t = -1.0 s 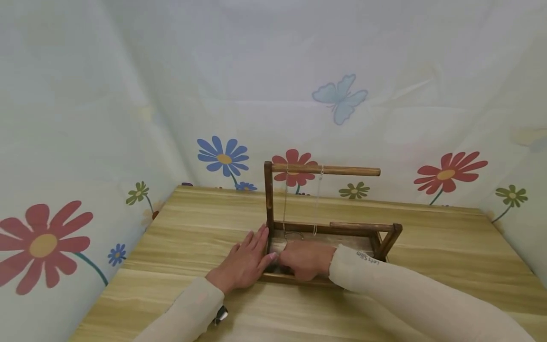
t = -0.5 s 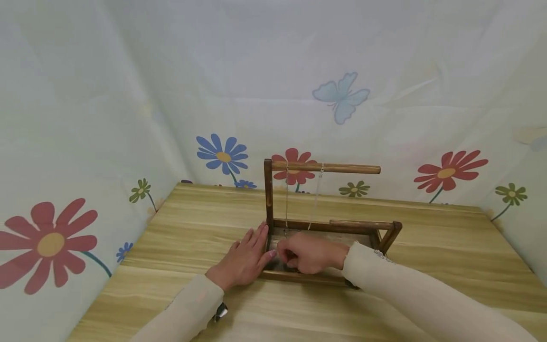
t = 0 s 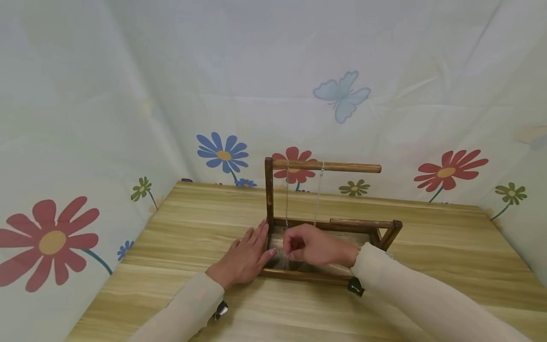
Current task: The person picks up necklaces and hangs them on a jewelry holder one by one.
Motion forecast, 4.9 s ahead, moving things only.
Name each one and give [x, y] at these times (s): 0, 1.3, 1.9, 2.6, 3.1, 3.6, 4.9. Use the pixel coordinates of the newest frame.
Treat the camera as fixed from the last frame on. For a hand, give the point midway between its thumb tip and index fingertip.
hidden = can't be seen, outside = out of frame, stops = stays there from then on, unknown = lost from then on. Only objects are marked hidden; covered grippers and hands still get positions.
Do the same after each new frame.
thin gold necklace with small pendants: [284, 257] [292, 240] [292, 242] [291, 239] [294, 234] [300, 228] [316, 212]
right hand: [283, 253] [287, 223] [287, 212] [287, 203] [291, 197] [298, 191] [316, 177]

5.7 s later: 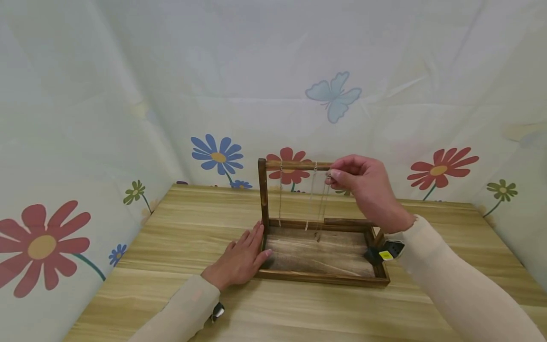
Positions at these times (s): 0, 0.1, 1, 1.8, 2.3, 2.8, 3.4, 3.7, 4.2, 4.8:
thin gold necklace with small pendants: [323, 206] [326, 205] [343, 201] [361, 190] [369, 190] [368, 187] [363, 187] [352, 187] [351, 188] [342, 190]
right hand: [322, 171] [325, 171] [346, 163] [365, 155] [376, 153] [374, 151] [365, 148] [357, 149] [350, 154] [346, 159]

